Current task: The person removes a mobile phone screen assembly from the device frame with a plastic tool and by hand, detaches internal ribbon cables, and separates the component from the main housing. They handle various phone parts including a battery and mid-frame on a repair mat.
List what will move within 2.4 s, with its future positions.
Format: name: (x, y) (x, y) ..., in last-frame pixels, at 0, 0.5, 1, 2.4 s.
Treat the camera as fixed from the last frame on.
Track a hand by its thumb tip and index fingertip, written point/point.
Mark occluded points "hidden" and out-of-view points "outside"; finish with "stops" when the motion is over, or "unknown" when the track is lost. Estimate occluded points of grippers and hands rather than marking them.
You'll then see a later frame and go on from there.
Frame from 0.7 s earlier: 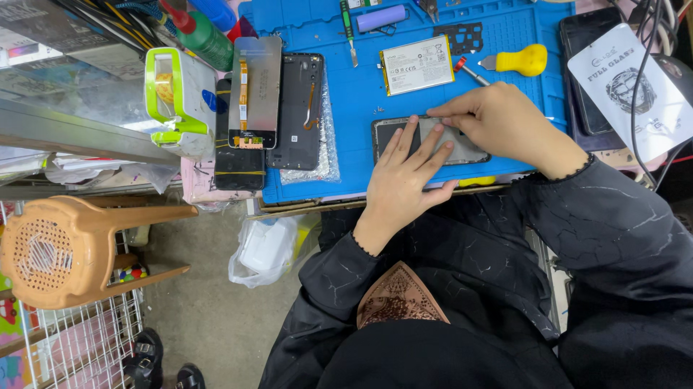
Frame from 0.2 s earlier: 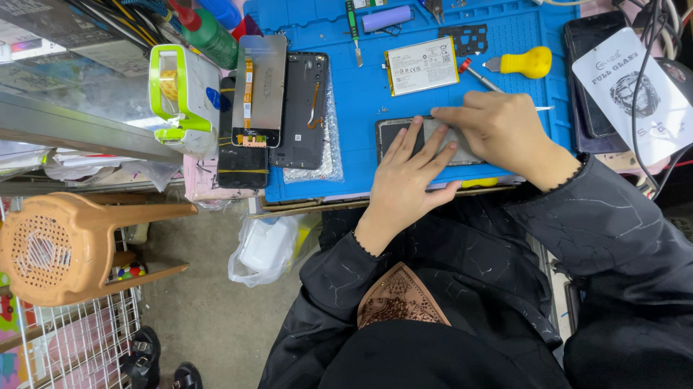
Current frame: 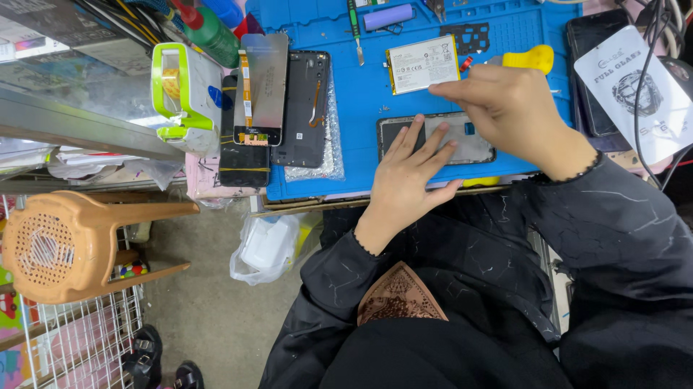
thin white plastic pry tool: (553, 93) (564, 105) (574, 117) (540, 104)
left hand: (459, 181)/(453, 144) (436, 154)/(438, 142) (375, 110)/(386, 105) (431, 157)/(429, 146)
right hand: (465, 102)/(441, 90) (456, 154)/(444, 145) (480, 125)/(481, 120) (458, 123)/(450, 115)

